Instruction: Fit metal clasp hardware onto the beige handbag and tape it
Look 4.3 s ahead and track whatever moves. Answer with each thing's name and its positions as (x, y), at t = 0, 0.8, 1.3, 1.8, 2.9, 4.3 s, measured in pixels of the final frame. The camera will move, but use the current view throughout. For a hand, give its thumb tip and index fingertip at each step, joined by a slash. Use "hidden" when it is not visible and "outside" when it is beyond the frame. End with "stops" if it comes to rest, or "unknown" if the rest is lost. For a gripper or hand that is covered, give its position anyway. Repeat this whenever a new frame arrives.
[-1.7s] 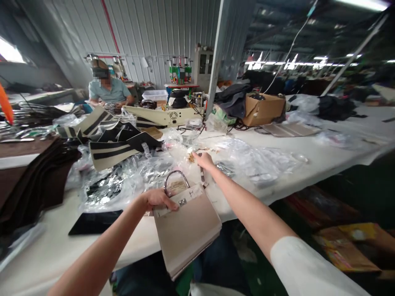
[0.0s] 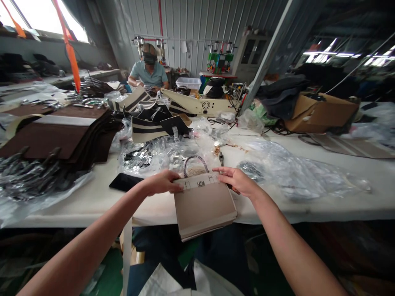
left hand: (185, 192)/(181, 191) (182, 187)/(182, 184) (180, 186)/(181, 184) stops
right hand: (216, 179)/(212, 171) (215, 177)/(212, 170) (213, 180)/(210, 175) (189, 158)/(188, 162) (185, 158)/(185, 157) (185, 154)/(187, 155)

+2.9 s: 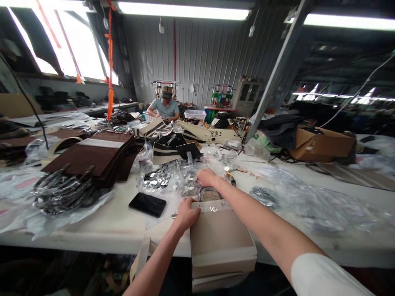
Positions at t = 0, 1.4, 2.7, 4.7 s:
beige handbag: (220, 234) (221, 235) (217, 239) (215, 241)
right hand: (200, 181)/(200, 180) (201, 176)/(203, 177) (218, 208)/(217, 200) (193, 210)/(192, 213)

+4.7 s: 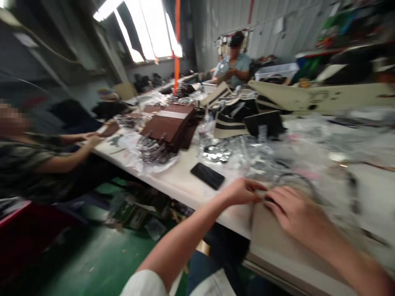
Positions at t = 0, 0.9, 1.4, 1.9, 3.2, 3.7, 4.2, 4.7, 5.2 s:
beige handbag: (296, 247) (297, 248) (294, 246) (292, 246) hidden hidden (343, 264) (307, 251) (308, 246)
small silver clasp plate: hidden (266, 198) (268, 200) (267, 200) hidden hidden hidden (274, 200) (274, 200)
small silver clasp plate: hidden hidden hidden hidden hidden hidden hidden (355, 224) (339, 218)
right hand: (264, 198)/(261, 200) (275, 198)/(269, 199) (271, 198)/(269, 196) (270, 199)/(266, 197) unknown

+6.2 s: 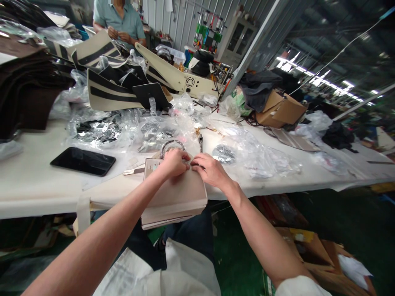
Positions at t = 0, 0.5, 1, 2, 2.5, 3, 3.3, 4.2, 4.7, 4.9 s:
dark metal pliers: (201, 142) (201, 142) (201, 142) (201, 142) (208, 148) (202, 157) (198, 159) (198, 158) (196, 162) (194, 160)
right hand: (195, 166)/(191, 168) (199, 159)/(198, 154) (193, 165)/(191, 162) (207, 139)/(207, 137) (207, 131)/(209, 132) (210, 131)/(211, 153) (204, 132)/(208, 154) (199, 134)/(203, 155) (202, 125)/(207, 146) (191, 122)/(199, 141)

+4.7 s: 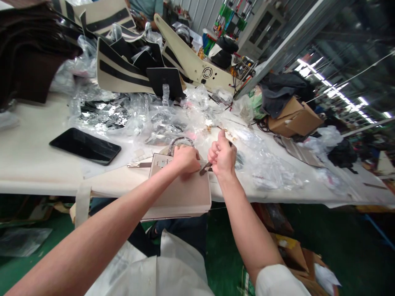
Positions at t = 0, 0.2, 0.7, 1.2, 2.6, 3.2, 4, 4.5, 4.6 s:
beige handbag: (180, 187) (179, 186) (181, 186) (181, 185) (179, 188) (183, 189) (180, 189) (172, 192) (169, 192)
dark metal pliers: (209, 165) (204, 160) (208, 168) (208, 158) (217, 160) (216, 152) (234, 162) (162, 162) (155, 162)
left hand: (197, 168)/(198, 162) (197, 168)/(198, 162) (196, 168)/(199, 162) (198, 169)/(199, 164) (194, 168)/(199, 162) (191, 170)/(197, 164) (156, 162)/(153, 154) (157, 163)/(154, 165) (156, 163)/(151, 167)
right hand: (225, 127)/(223, 150) (209, 120)/(212, 141) (227, 138)/(222, 160) (222, 115)/(222, 140) (234, 123)/(231, 146) (211, 129)/(214, 136) (250, 132)/(240, 154) (172, 127)/(175, 157) (166, 129)/(171, 156)

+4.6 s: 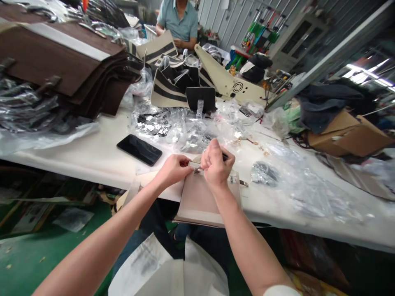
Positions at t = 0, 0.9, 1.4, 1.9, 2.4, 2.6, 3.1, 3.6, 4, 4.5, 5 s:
beige handbag: (202, 197) (203, 199) (202, 198) (199, 200) (199, 201) (197, 198) (198, 200) (204, 203) (211, 201) (210, 196) (216, 199)
dark metal pliers: (202, 169) (205, 174) (197, 167) (195, 174) (200, 163) (197, 165) (197, 168) (210, 172) (252, 168) (252, 159) (252, 159)
right hand: (214, 141)/(211, 164) (226, 136)/(223, 162) (203, 125)/(210, 144) (210, 141)/(210, 164) (211, 116)/(215, 142) (206, 125)/(211, 150) (215, 134)/(214, 158) (213, 142)/(211, 164) (251, 135)/(259, 148) (236, 173)/(230, 167) (239, 175)/(235, 164)

